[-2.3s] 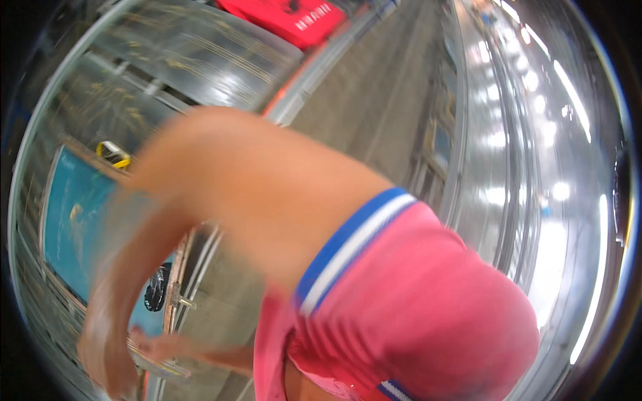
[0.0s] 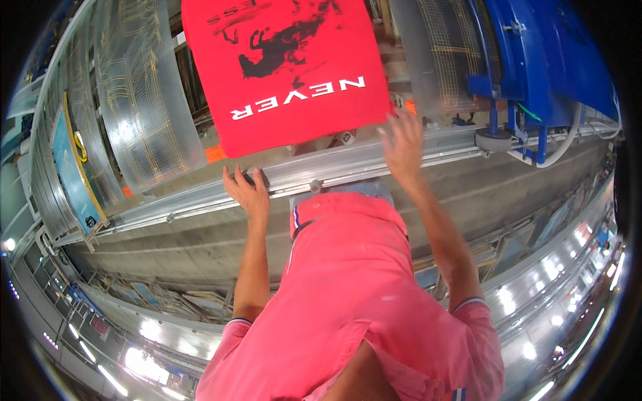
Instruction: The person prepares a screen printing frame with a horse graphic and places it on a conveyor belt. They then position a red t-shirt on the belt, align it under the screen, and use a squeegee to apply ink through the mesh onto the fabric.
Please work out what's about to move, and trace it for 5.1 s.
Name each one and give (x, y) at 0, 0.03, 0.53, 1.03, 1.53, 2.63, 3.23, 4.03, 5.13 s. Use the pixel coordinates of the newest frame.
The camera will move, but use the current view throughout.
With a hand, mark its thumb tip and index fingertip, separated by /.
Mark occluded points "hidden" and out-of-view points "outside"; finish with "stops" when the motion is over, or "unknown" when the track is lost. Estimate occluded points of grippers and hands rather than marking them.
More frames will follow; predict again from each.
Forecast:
left hand: (255, 169)/(237, 163) (256, 169)/(238, 164) (258, 173)/(239, 168) (259, 174)/(238, 169) (259, 176)/(239, 170) (263, 177)/(245, 172) (264, 173)/(244, 168) (284, 154)/(266, 144) (310, 147)/(307, 143)
right hand: (382, 131)/(392, 116) (376, 126)/(386, 109) (347, 112)/(363, 84) (361, 105)/(382, 83) (345, 114)/(359, 87) (290, 132)/(290, 104) (359, 114)/(366, 101) (358, 111)/(366, 117) (314, 116)/(312, 124)

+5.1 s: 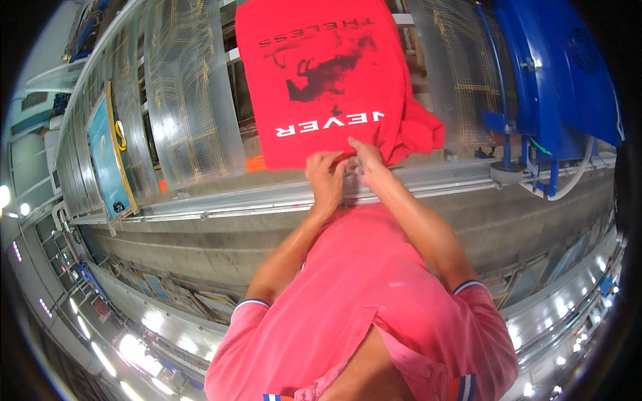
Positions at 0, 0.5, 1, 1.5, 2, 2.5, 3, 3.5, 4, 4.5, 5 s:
red printed t-shirt: (326, 80) (326, 80) (328, 84) (323, 81) (318, 76) (332, 87) (330, 85) (328, 85) (334, 96) stops
left hand: (343, 161)/(341, 157) (303, 149)/(311, 144) (269, 168)/(270, 171) (275, 150)/(274, 151) (290, 139)/(284, 143) (272, 167)/(269, 171) (277, 165)/(274, 170) (271, 152)/(256, 146) (328, 122)/(291, 98) stops
right hand: (349, 135)/(346, 142) (363, 136)/(353, 140) (406, 115)/(419, 120) (369, 109)/(369, 111) (396, 107)/(388, 107) (354, 130)/(358, 108) (343, 135)/(347, 116) (351, 104)/(353, 101) (437, 163)/(447, 155) (433, 164)/(445, 159) (432, 164)/(444, 159)

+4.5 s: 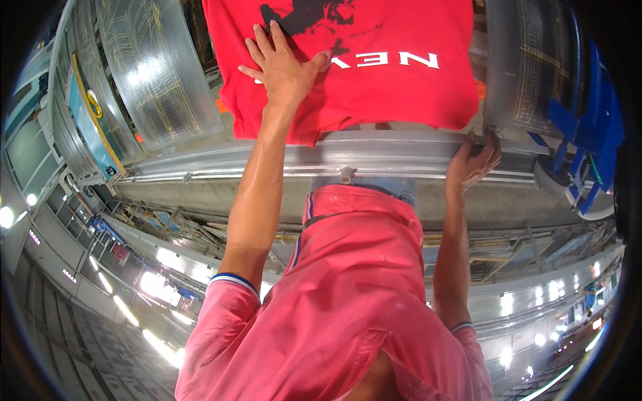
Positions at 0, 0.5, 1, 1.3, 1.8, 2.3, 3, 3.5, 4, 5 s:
red printed t-shirt: (339, 20) (339, 20) (339, 20) (339, 20) (339, 20) (339, 20) (339, 20) (339, 20) (339, 20) (322, 3)
right hand: (470, 133)/(486, 131) (469, 132)/(486, 130) (468, 132)/(487, 128) (467, 132)/(487, 129) (465, 131)/(486, 127) (466, 131)/(486, 127) (466, 130)/(485, 127) (465, 130)/(485, 127) (465, 129)/(485, 127) (387, 47)/(395, 55)

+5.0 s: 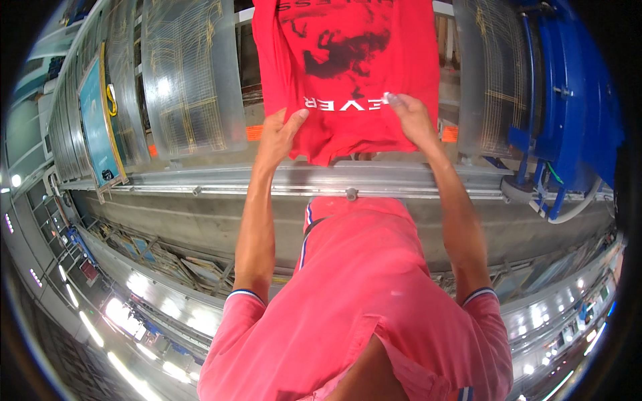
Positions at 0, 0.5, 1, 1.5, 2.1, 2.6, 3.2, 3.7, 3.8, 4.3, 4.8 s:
red printed t-shirt: (347, 58) (349, 61) (350, 55) (347, 47) (354, 57) (348, 44) (357, 119) (356, 127) (355, 124) (345, 133) (251, 179)
left hand: (307, 111)/(306, 118) (265, 139)/(261, 140) (340, 108)/(354, 106) (371, 81)/(373, 79) (314, 136)/(333, 127) (302, 51)/(324, 44) (315, 180)/(335, 165) (305, 203)/(301, 200) (309, 190)/(303, 182) (238, 187)/(240, 184) unknown
right hand: (389, 96)/(393, 103) (441, 117)/(444, 122) (436, 118)/(435, 119) (463, 92)/(459, 92) (385, 148)/(361, 160) (376, 66)/(372, 61) (393, 175)/(382, 162) (393, 209)/(380, 203) (391, 216)/(389, 204) (439, 198)/(440, 196) (497, 375)/outside

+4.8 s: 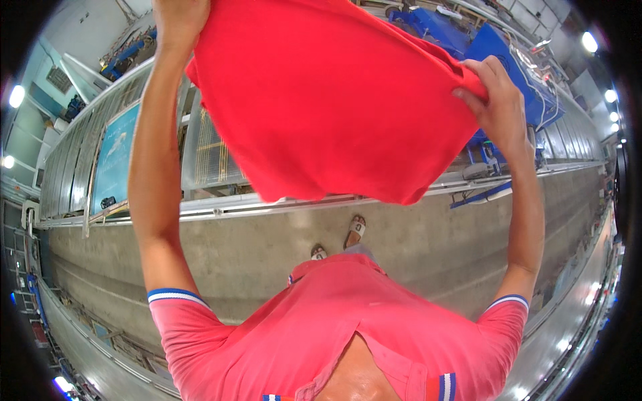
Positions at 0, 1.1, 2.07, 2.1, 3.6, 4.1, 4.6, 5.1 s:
red printed t-shirt: (326, 100) (336, 11) (313, 116) (313, 116) (317, 123) (327, 146) (329, 150) (332, 150)
left hand: outside (155, 14)/(156, 11) (248, 163)/(239, 167) (247, 163)/(238, 167) (230, 163)/(226, 170) (246, 203)/(237, 203) (253, 218)/(247, 219) (264, 231)/(258, 222)
right hand: (466, 83)/(469, 63) (470, 12)/(469, 3) (373, 140)/(376, 142) (376, 136)/(378, 139) (408, 148)/(407, 150) (421, 163)/(420, 163) (431, 166)/(429, 166) (412, 183)/(414, 172)

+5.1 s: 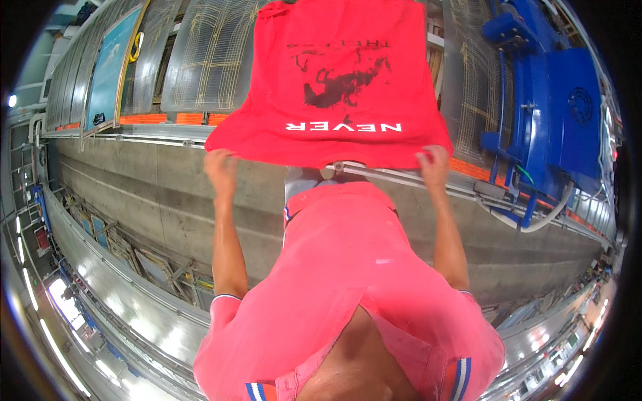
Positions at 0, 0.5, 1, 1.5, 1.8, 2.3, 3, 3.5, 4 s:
red printed t-shirt: (339, 86) (337, 71) outside outside outside outside outside outside outside
left hand: (237, 162)/(232, 153) (275, 103)/(276, 98) unknown
right hand: (419, 158)/(426, 148) (425, 120)/(423, 121) unknown

